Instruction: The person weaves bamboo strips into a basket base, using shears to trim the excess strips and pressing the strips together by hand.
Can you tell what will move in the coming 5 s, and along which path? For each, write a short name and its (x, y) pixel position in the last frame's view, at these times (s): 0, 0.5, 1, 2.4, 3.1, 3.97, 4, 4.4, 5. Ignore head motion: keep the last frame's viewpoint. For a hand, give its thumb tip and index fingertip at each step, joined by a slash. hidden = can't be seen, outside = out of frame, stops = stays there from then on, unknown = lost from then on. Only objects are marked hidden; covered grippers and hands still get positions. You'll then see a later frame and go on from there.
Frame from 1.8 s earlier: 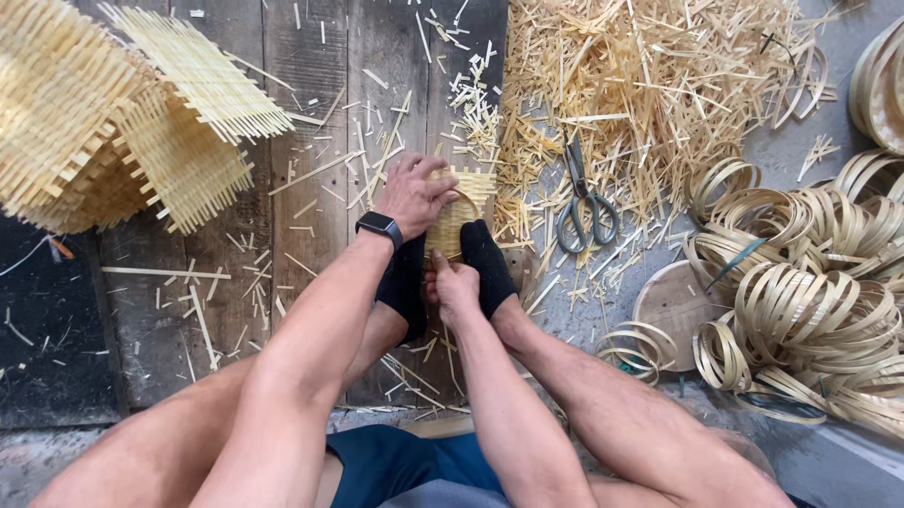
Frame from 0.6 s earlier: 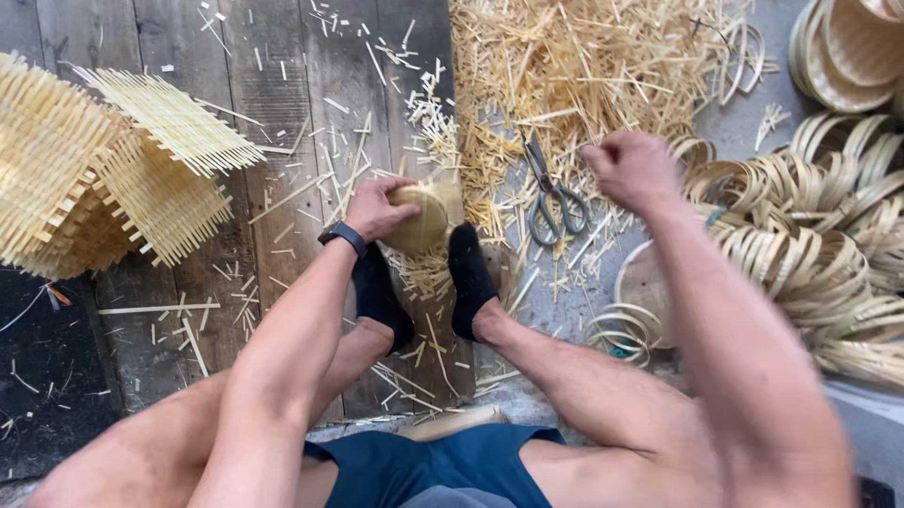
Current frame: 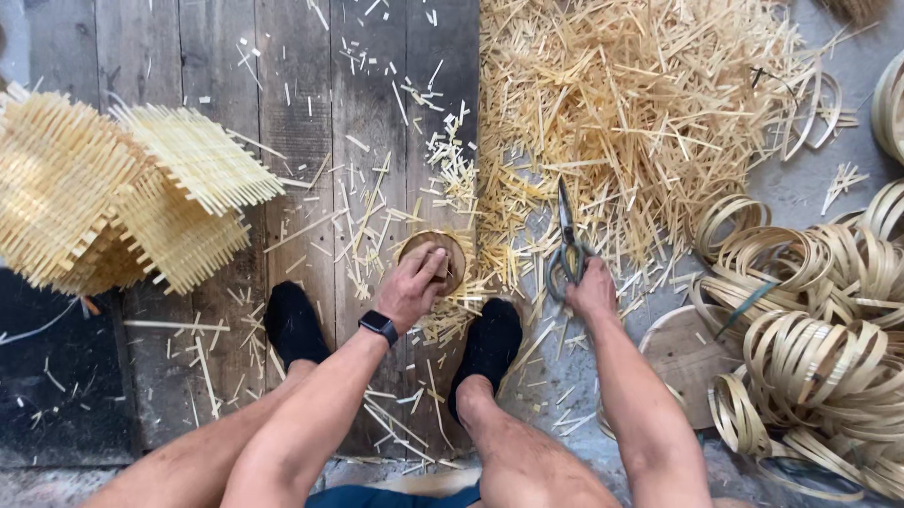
metal shears: (569, 243) (538, 306) (520, 265) (512, 251) (512, 256) (511, 252) (511, 254) (512, 254) (535, 256)
small round woven bamboo basket: (432, 261) (430, 233) (441, 244) (446, 246) (439, 247) (441, 247) (441, 248) stops
round wooden mold with block handle: (435, 264) (433, 237) (443, 246) (448, 250) (441, 249) (441, 249) (441, 250) (445, 254) (445, 259)
left hand: (441, 284)/(445, 246) (444, 255)/(431, 222) (460, 265)/(448, 229) (451, 264)/(465, 236) (452, 272)/(453, 238) (450, 272)/(456, 237) (452, 271)/(457, 237) (447, 273)/(448, 235) (443, 276)/(452, 241)
right hand: (567, 287)/(592, 263) (523, 317)/(547, 307) (535, 278)/(549, 276) (518, 262)/(543, 257) (537, 264)/(547, 263) (531, 266)/(549, 259) (529, 268)/(549, 260) (531, 268)/(550, 259) (556, 265)/(569, 269)

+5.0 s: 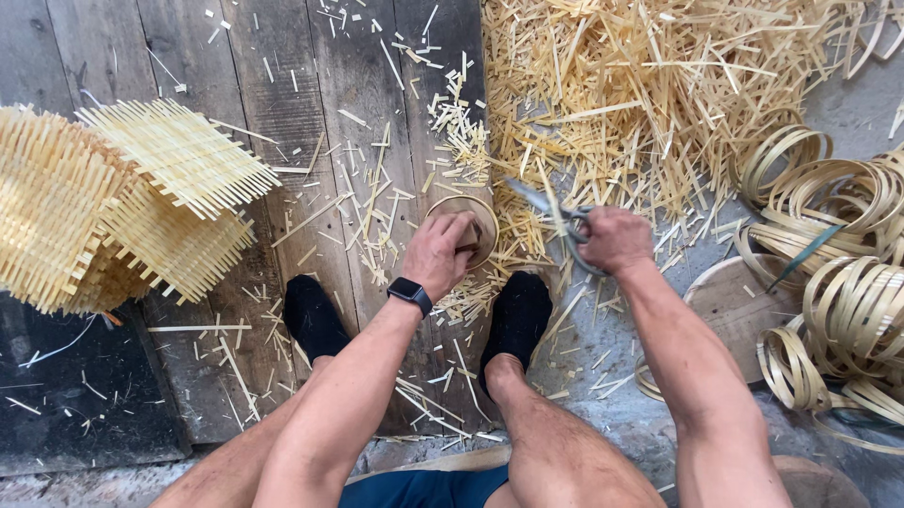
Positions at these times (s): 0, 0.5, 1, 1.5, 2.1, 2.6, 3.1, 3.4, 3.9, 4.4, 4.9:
metal shears: (562, 219) (600, 187) stops
small round woven bamboo basket: (462, 230) (481, 247) (479, 249) (473, 239) (465, 239) outside hidden hidden hidden hidden hidden
round wooden mold with block handle: (463, 234) (481, 256) (480, 247) (472, 237) (474, 245) (509, 262) (449, 226) (450, 224) hidden hidden hidden
square woven bamboo mat: (179, 155) (179, 155) (179, 155) (179, 155) (179, 155) (179, 155) (179, 155) (266, 113) (438, 219) (434, 218) (441, 215)
left hand: (463, 253)/(469, 215) (470, 230)/(466, 217) (463, 222)/(459, 216) (449, 239)/(455, 241) (444, 210)/(450, 204) (342, 152)/(334, 128) (326, 181)/(306, 209) (280, 159)/(281, 160) (403, 230)/(381, 200) (402, 229)/(391, 212) (399, 229)/(373, 206)
right hand: (585, 225)/(600, 229) (503, 234)/(507, 230) (510, 246)/(508, 249) (505, 246)/(505, 250) (488, 242)/(494, 242) (522, 253)/(521, 259) (470, 240)/(469, 235) (497, 227)/(492, 225) (478, 225)/(482, 212) (473, 226)/(479, 213) (527, 232)/(539, 214)

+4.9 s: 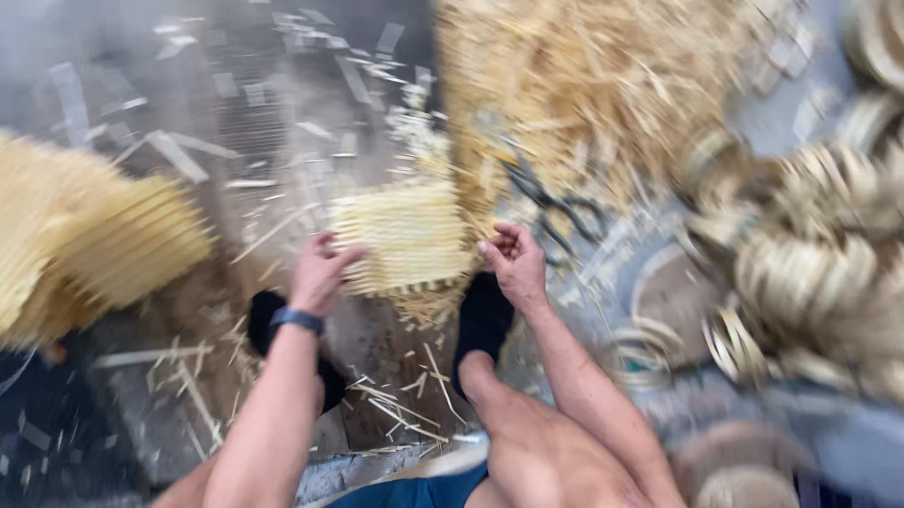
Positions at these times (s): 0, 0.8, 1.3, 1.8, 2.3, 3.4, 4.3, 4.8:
square woven bamboo mat: (401, 237) (407, 218) stops
thin bamboo hoop strip: hidden hidden hidden hidden (511, 309) (420, 370) (402, 305) (400, 301)
small bunch of bamboo hoops: (640, 356) (653, 285) (622, 218) stops
left hand: (361, 254)/(334, 235) (308, 221)/(291, 212) (292, 220)/(276, 212) (300, 232)/(284, 221) (487, 252)/(494, 244) (328, 252)/(356, 313) (357, 248)/(346, 270) (357, 246)/(366, 268)
right hand: (483, 246)/(493, 229) (683, 287)/(689, 272) (688, 258)/(681, 257) (620, 258)/(616, 275) (548, 266)/(556, 253) (377, 324)/(373, 318) (421, 241)/(432, 289) (431, 240)/(423, 275)

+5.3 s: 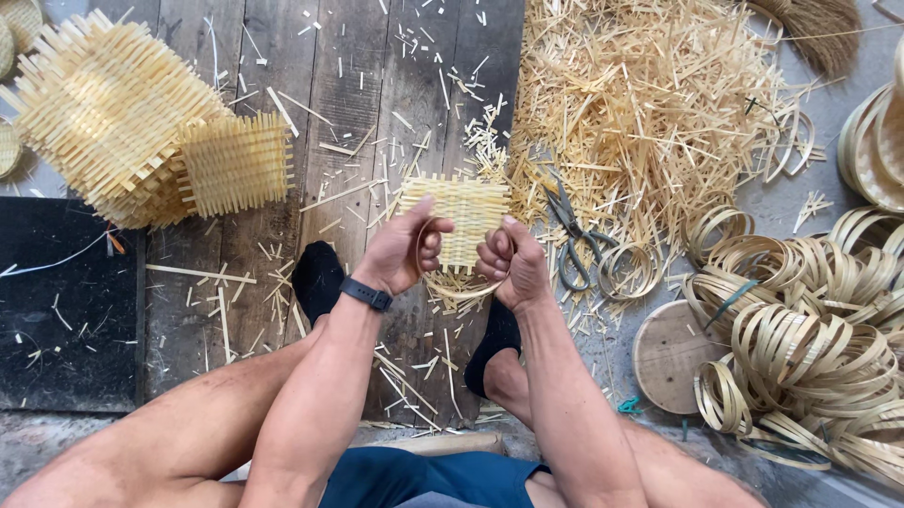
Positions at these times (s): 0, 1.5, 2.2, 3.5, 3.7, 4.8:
thin bamboo hoop strip: (463, 260) (447, 221) (452, 228) (457, 228) (459, 228) (448, 230)
left hand: (426, 203)/(436, 229) (412, 201)/(408, 204) (415, 220)/(412, 214) (457, 193)/(458, 186) (459, 190)/(458, 188) (418, 204)/(417, 205)
right hand: (504, 217)/(510, 252) (484, 219)/(484, 217) (483, 227)/(488, 221) (441, 255)/(438, 272) (445, 255)/(443, 265) (629, 174)/(620, 190)

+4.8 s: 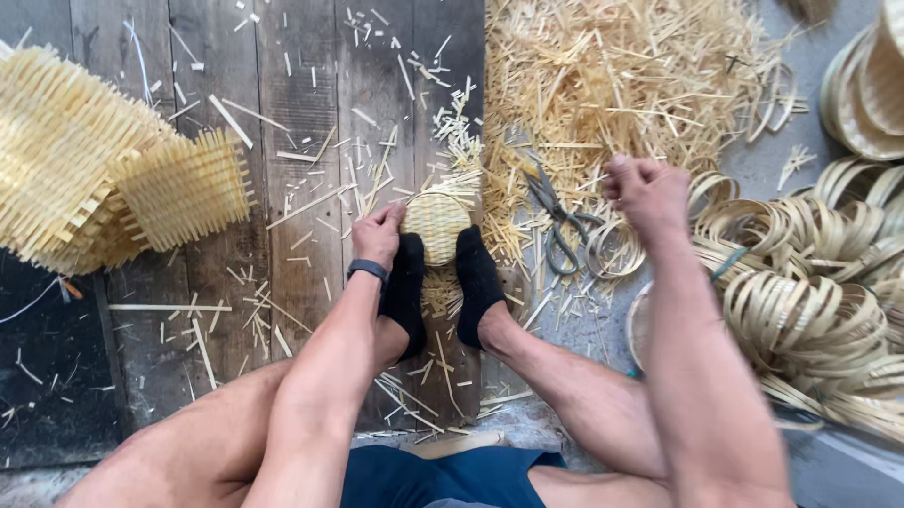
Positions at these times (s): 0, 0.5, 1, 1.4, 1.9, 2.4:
metal shears: (558, 216) (558, 216) (558, 241) (570, 260) (505, 253) (523, 248)
round wooden mold with block handle: hidden hidden (464, 238) (454, 216) (451, 220) (456, 225)
square woven bamboo mat: (435, 226) (457, 209) (462, 234) (454, 212) (451, 214) (458, 219)
thin bamboo hoop strip: (435, 230) (457, 212) (463, 235) (454, 214) (451, 217) (458, 221)
left hand: (400, 208)/(399, 208) (447, 233)/(440, 212) (464, 267)/(467, 226) (462, 233)/(458, 207) (468, 232)/(441, 213) (467, 239)/(448, 214)
right hand: (614, 159)/(606, 175) (638, 280)/(636, 282) (575, 274)/(592, 248) (569, 297)/(579, 284) (504, 276)/(531, 269) (525, 266)/(552, 254)

